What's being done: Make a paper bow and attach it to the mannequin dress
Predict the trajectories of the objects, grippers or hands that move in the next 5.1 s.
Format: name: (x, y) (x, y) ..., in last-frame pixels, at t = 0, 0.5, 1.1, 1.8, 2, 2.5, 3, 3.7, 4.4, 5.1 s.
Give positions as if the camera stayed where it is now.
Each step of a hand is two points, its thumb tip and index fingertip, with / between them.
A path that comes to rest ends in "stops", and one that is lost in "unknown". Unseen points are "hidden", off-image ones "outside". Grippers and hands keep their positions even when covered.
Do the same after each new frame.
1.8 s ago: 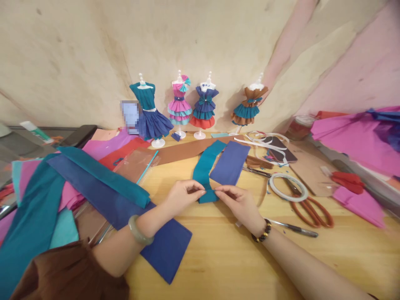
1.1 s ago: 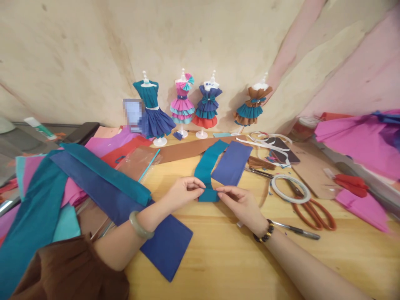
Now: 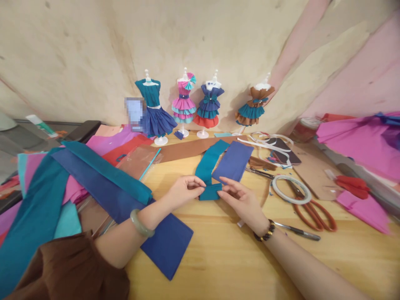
left hand: (206, 192)/(205, 189) (208, 195)/(210, 190) (207, 192)/(213, 190) (209, 193)/(213, 193) (209, 194)/(214, 194) (209, 196)/(213, 194) (209, 194)/(214, 196) (207, 190)/(210, 187) (207, 189)/(209, 185) (208, 187)/(208, 188)
right hand: (219, 192)/(218, 178) (218, 193)/(217, 192) (218, 194)/(217, 180) (218, 193)/(217, 182) (219, 193)/(215, 185) (218, 194)/(215, 194) (215, 198)/(213, 192) (221, 192)/(217, 188) (221, 194)/(216, 190) (220, 196)/(216, 192)

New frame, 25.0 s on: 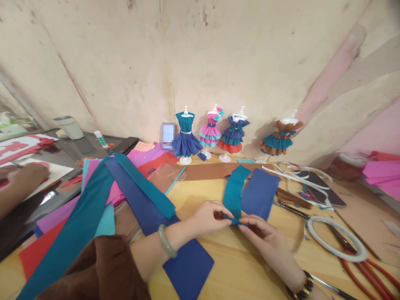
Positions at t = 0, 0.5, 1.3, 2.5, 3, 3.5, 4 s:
left hand: (231, 223)/(235, 220) (232, 222)/(235, 219) (229, 217)/(233, 217) (227, 217)/(232, 215) (226, 215)/(232, 215) (228, 215)/(233, 215) (232, 223)/(234, 215)

